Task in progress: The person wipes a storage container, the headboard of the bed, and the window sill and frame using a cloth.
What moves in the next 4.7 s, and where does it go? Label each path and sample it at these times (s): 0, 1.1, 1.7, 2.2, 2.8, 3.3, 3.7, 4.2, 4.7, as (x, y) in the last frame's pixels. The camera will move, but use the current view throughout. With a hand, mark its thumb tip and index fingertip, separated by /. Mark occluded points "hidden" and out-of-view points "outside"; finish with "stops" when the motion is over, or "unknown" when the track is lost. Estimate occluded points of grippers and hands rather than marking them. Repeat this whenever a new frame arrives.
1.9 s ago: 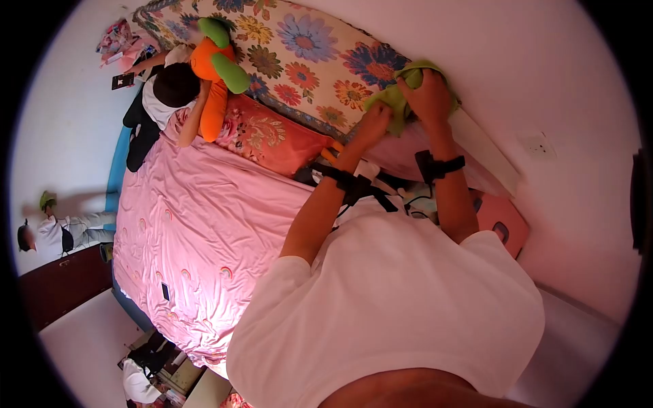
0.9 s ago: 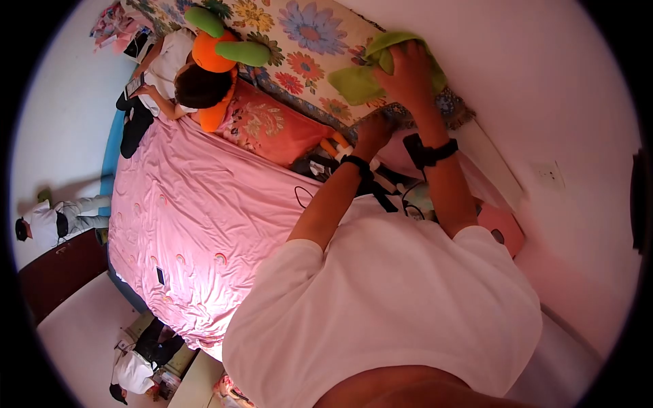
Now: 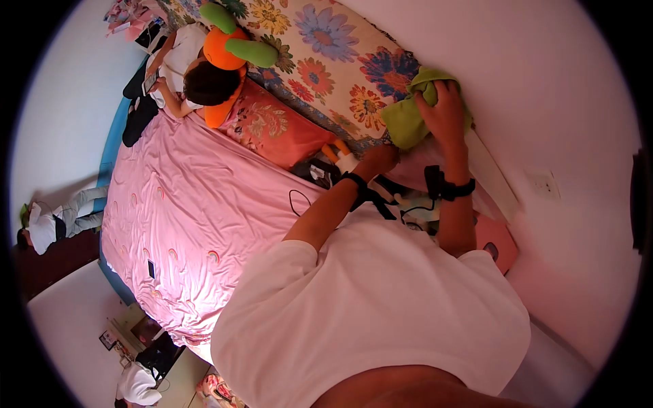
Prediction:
green cleaning cloth: (420, 105) (412, 64) (420, 77) (404, 85) (389, 116) (361, 74) (399, 124) (348, 40) (397, 89)
left hand: (400, 155)/(397, 155) (417, 53)/(401, 18) (433, 97)/(447, 77) (414, 102)/(414, 82) (386, 109)/(384, 89) (369, 71)/(366, 64) (392, 101)/(390, 97) (352, 34)/(341, 24) (408, 90)/(400, 71)
right hand: (416, 88)/(428, 70) (406, 132)/(410, 119) (387, 134)/(389, 139) (394, 139)/(396, 146) (395, 141)/(396, 151) (427, 109)/(429, 97) (394, 75)/(384, 56) (409, 89)/(399, 76) (417, 91)/(408, 72)

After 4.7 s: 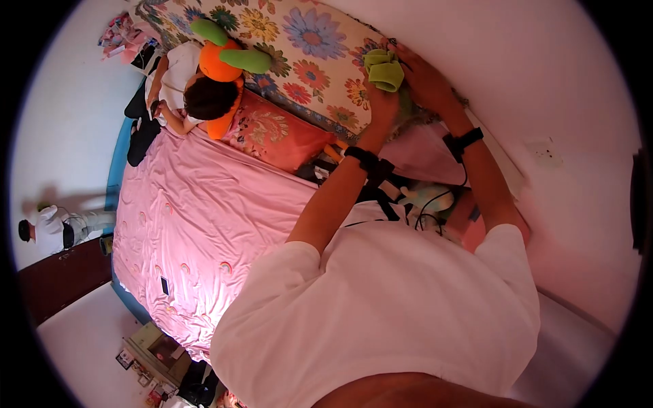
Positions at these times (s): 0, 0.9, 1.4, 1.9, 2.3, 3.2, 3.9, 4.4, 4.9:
green cleaning cloth: (386, 74) (358, 60) (418, 101) (406, 103) (374, 90) (400, 110) (414, 113) (431, 93) (435, 92)
left hand: (396, 73)/(386, 57) (399, 68)/(400, 47) (458, 133)/(468, 115) (397, 114)/(398, 88) (389, 93)/(382, 71) (407, 114)/(406, 99) (417, 117)/(418, 98) (432, 96)/(452, 75) (421, 92)/(432, 63)
right hand: (406, 74)/(394, 57) (419, 76)/(411, 58) (462, 137)/(466, 128) (416, 126)/(417, 114) (401, 97)/(402, 86) (409, 121)/(412, 114) (423, 136)/(427, 128) (381, 129)/(387, 127) (394, 140)/(397, 141)

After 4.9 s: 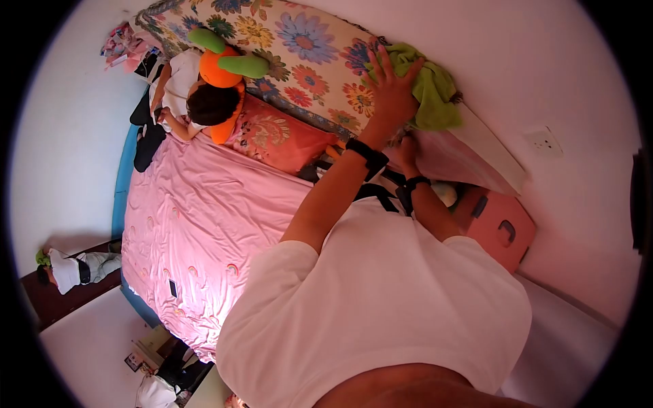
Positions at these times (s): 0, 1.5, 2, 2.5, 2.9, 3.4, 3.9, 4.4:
green cleaning cloth: (425, 86) (479, 138) (492, 154) (479, 133) (499, 158) (502, 159) (505, 166) (507, 172)
left hand: (412, 87)/(420, 57) (462, 149)/(470, 127) (471, 162)/(484, 143) (477, 147)/(476, 128) (481, 166)/(486, 148) (484, 166)/(490, 143) (489, 171)/(498, 149) (495, 180)/(502, 161)
right hand: (392, 137)/(395, 138) (481, 144)/(493, 138) (496, 161)/(509, 158) (485, 143)/(493, 138) (499, 165)/(512, 161) (501, 168)/(513, 162) (506, 180)/(516, 175) (505, 188)/(515, 181)

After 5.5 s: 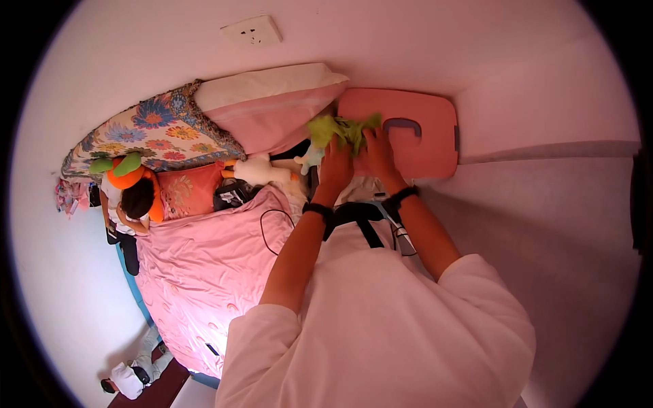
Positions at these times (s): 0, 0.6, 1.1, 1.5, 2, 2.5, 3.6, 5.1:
green cleaning cloth: (345, 131) (349, 128) (383, 156) (331, 151) (358, 118) (390, 123) (411, 129) (409, 147)
left hand: (347, 155)/(349, 141) (353, 161)/(356, 146) (378, 190)/(385, 174) (339, 181)/(335, 166) (371, 144)/(365, 128) (370, 159)/(375, 145) (400, 169)/(410, 151) (378, 194)/(385, 172)
right hand: (366, 143)/(366, 129) (370, 141)/(375, 125) (412, 173)/(416, 164) (348, 162)/(351, 142) (395, 109)/(393, 90) (416, 134)/(432, 121) (428, 139)/(435, 125) (414, 169)/(427, 158)

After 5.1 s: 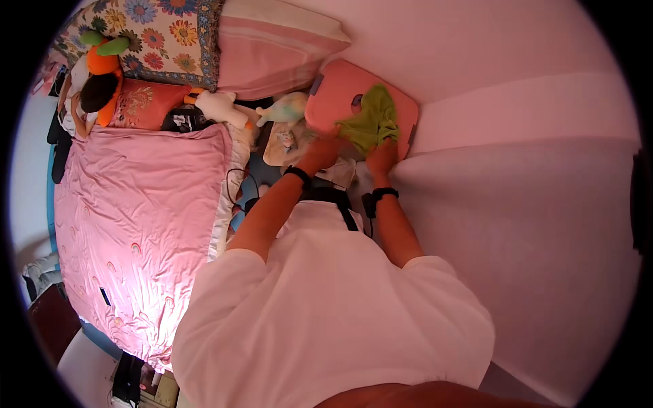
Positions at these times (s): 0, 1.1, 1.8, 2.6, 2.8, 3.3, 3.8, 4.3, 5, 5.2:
green cleaning cloth: (372, 120) (368, 130) (307, 101) (353, 115) (352, 108) (334, 90) (371, 112) (371, 89) (354, 132) (338, 154)
left hand: (331, 150)/(345, 132) (361, 140)/(351, 146) (295, 102)/(291, 106) (328, 121)/(310, 93) (326, 118)/(304, 96) (305, 83)/(310, 73) (351, 123)/(352, 101) (350, 100)/(354, 87) (345, 108)/(353, 100) (349, 119)/(352, 115)
right hand: (370, 141)/(385, 135) (376, 148)/(387, 138) (325, 125)/(326, 108) (368, 137)/(381, 129) (336, 137)/(354, 125) (335, 132)/(337, 117) (366, 140)/(385, 129) (375, 106)/(384, 97) (317, 170)/(327, 159) (293, 204)/(298, 194)

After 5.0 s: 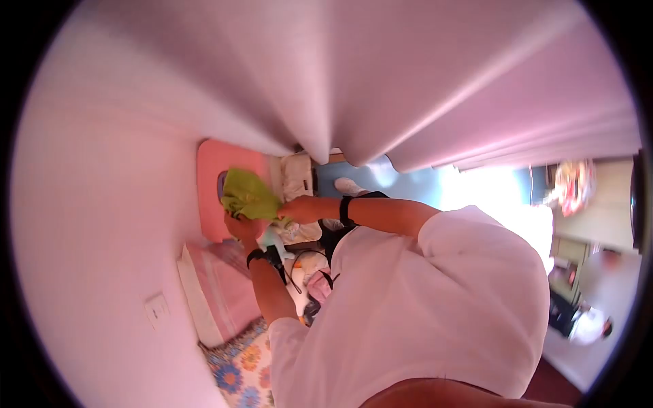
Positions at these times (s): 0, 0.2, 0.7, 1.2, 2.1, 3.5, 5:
green cleaning cloth: (250, 196) (274, 201) (497, 202) (574, 199) (565, 105) (574, 112) (584, 116)
left hand: (236, 210)/(226, 207) (242, 205)/(238, 203) (499, 180)/(496, 186) (585, 191)/(583, 183) (559, 111)/(562, 108) (570, 120)/(571, 116) (580, 136)/(580, 124)
right hand: (296, 216)/(283, 212) (336, 220)/(325, 219) (565, 196)/(574, 169) (626, 211)/(623, 212) (555, 118)/(560, 110) (573, 118)/(573, 116) (588, 120)/(586, 120)

